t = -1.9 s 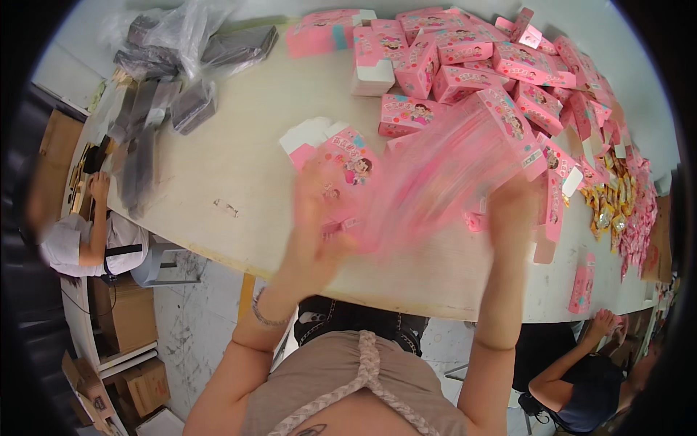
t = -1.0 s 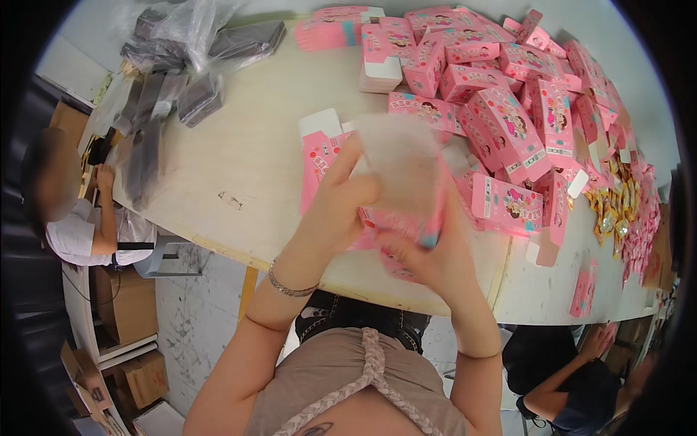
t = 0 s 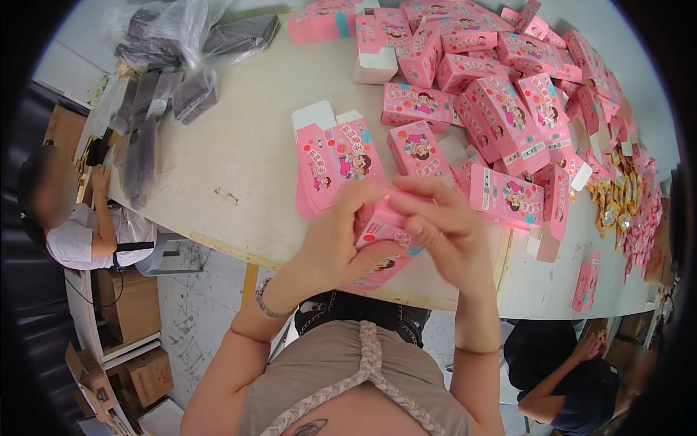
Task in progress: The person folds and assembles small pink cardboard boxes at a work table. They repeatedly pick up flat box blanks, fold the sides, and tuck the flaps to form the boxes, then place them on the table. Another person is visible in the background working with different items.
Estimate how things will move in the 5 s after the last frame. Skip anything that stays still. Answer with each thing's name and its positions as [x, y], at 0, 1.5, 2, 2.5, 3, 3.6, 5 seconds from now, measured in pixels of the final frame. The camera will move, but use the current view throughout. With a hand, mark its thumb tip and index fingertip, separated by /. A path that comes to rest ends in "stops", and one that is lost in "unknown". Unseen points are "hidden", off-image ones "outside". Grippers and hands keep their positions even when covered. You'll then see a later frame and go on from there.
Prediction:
pink cardboard box: [387, 234] [551, 51] stops
pink cardboard box: [340, 161] [393, 238] [388, 244] [598, 31] hidden hidden hidden
pink cardboard box: hidden [335, 166] [335, 166] [335, 166] [328, 188] [390, 259] hidden
pink cardboard box: hidden hidden hidden hidden [340, 158] [340, 158] [322, 185]
left hand: [400, 252]/[383, 193] [404, 238]/[396, 174] [394, 261]/[378, 192] [297, 184]/[281, 150] [310, 150]/[312, 124] [401, 244]/[396, 194] [290, 151]/[292, 131]
right hand: [405, 231]/[396, 200] [417, 209]/[437, 171] [413, 227]/[407, 200] [436, 153]/[467, 119] [376, 235]/[376, 194] [429, 205]/[439, 184] [367, 219]/[366, 193]

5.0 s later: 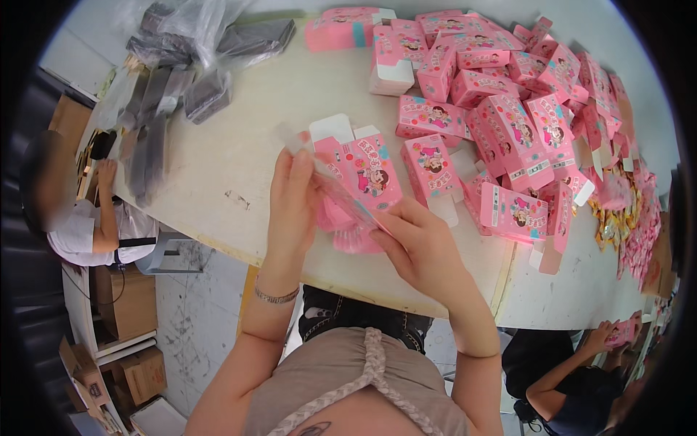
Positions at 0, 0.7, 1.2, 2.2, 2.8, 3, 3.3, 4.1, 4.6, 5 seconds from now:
pink cardboard box: [340, 194] [393, 259] [396, 252] hidden hidden hidden hidden hidden hidden hidden
pink cardboard box: [365, 172] [365, 172] [365, 172] [356, 178] [409, 233] [404, 254] [398, 252] [389, 249] [641, 111] hidden
pink cardboard box: hidden hidden hidden hidden [354, 176] [354, 176] [354, 176] [354, 176] [354, 177] [359, 197]
left hand: [308, 160]/[309, 139] [417, 241]/[410, 193] [403, 267]/[379, 206] [314, 190]/[304, 161] [402, 219]/[388, 149] [413, 252]/[399, 189] [412, 255]/[391, 199] [397, 268]/[382, 223] [312, 181]/[299, 155] [321, 149]/[317, 127]
right hand: [382, 229]/[382, 203] [435, 214]/[462, 180] [408, 246]/[413, 214] [381, 186]/[395, 169] [400, 232]/[450, 163] [410, 230]/[430, 196] [419, 218]/[423, 206] [396, 270]/[393, 230] [378, 187]/[400, 163] [382, 244]/[386, 202]

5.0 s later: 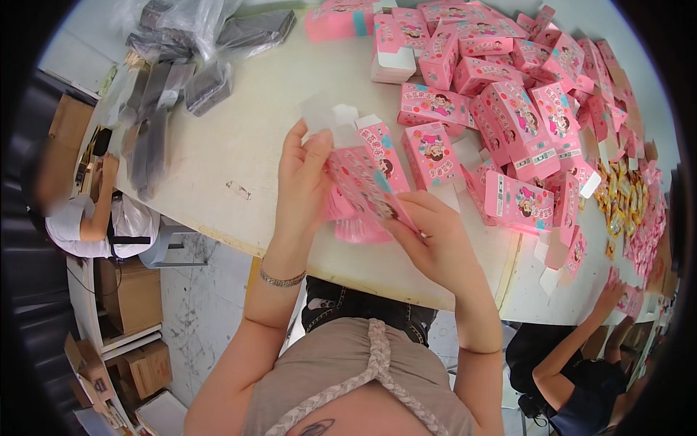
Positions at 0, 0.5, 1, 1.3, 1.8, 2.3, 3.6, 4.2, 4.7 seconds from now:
pink cardboard box: [362, 183] [410, 240] [402, 243] [386, 250] [614, 47] stops
pink cardboard box: [379, 153] [379, 153] [379, 153] [379, 153] [364, 156] [418, 210] [623, 66] hidden hidden
pink cardboard box: hidden hidden hidden hidden hidden [345, 159] [345, 159] [370, 174] [405, 220]
left hand: [324, 136]/[320, 115] [411, 242]/[392, 172] [410, 254]/[385, 184] [380, 233]/[366, 179] [312, 165]/[297, 142] [397, 195]/[386, 141] [306, 165]/[296, 134] [337, 149]/[356, 132] [408, 226]/[387, 159]
right hand: [386, 233]/[390, 190] [406, 225]/[440, 177] [421, 217]/[423, 190] [431, 235]/[426, 194] [388, 179]/[400, 152] [402, 211]/[466, 142] [412, 167]/[446, 128] [392, 228]/[392, 202] [401, 204]/[438, 155]

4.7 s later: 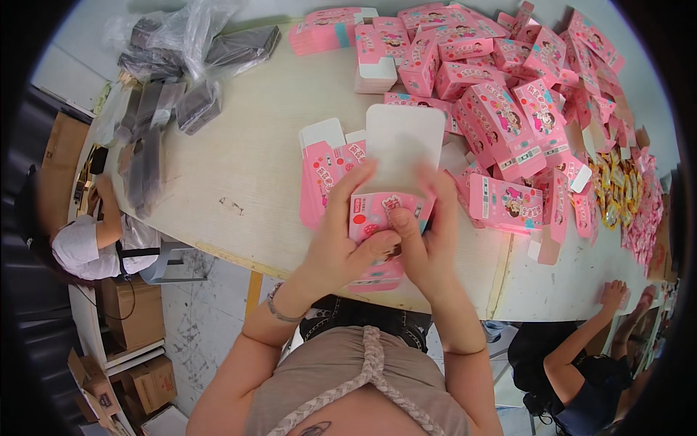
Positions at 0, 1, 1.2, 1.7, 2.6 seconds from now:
pink cardboard box: [387, 229] [354, 235] [352, 236] [499, 17] [499, 17]
pink cardboard box: [330, 174] [330, 174] [330, 174] [345, 180] [381, 229]
left hand: [390, 234]/[367, 171] [364, 243]/[347, 178] [355, 242]/[343, 190] [332, 193]/[312, 165] [387, 230]/[360, 166]
right hand: [383, 214]/[417, 164] [374, 217]/[365, 191] [366, 242]/[359, 209] [358, 190]/[382, 166] [388, 209]/[411, 167]

